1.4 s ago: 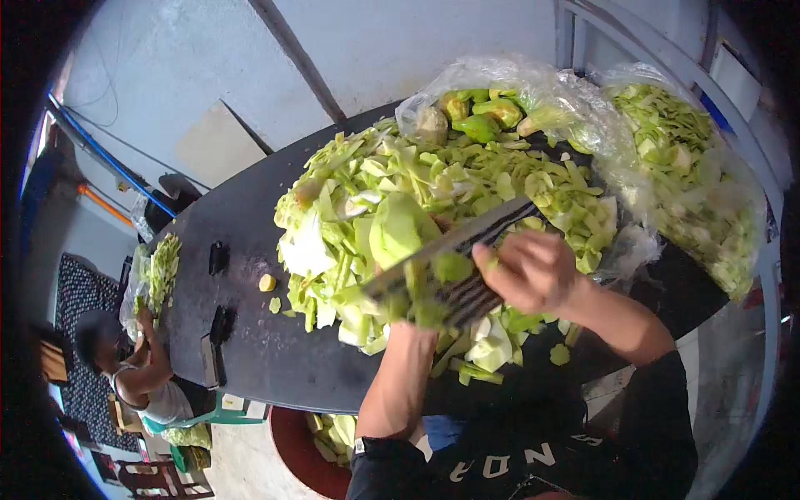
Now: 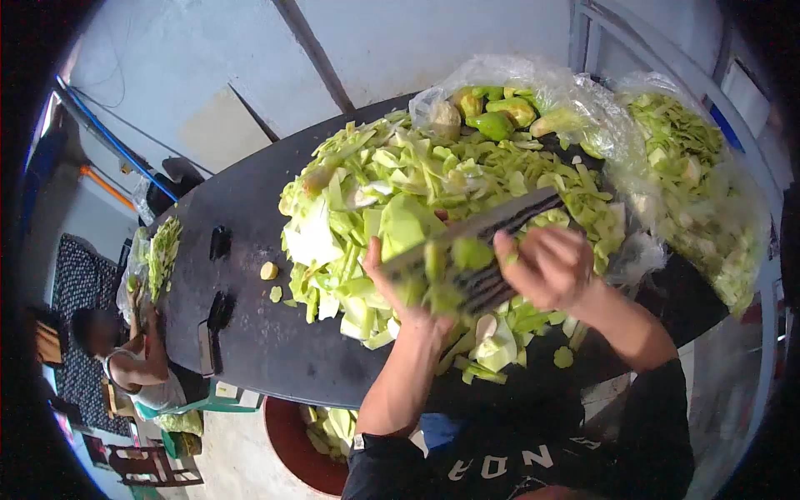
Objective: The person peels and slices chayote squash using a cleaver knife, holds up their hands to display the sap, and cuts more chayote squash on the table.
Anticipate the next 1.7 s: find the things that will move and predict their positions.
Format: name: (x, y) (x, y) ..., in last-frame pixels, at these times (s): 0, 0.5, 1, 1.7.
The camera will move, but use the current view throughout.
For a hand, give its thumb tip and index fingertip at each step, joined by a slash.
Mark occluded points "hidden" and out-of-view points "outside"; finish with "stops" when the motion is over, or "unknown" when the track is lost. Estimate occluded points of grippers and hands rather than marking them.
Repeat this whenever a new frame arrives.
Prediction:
peeled pale green chayote: (408, 237) (411, 248) (428, 247) (438, 243)
dark striped cleaver: (472, 256) (475, 235) (477, 226) (493, 190)
left hand: (362, 244)/(413, 207) (363, 244)/(409, 205) (378, 244)/(420, 203) (384, 242)/(436, 198)
right hand: (512, 254)/(505, 242) (509, 251)/(501, 236) (516, 239)/(507, 226) (534, 214)/(533, 206)

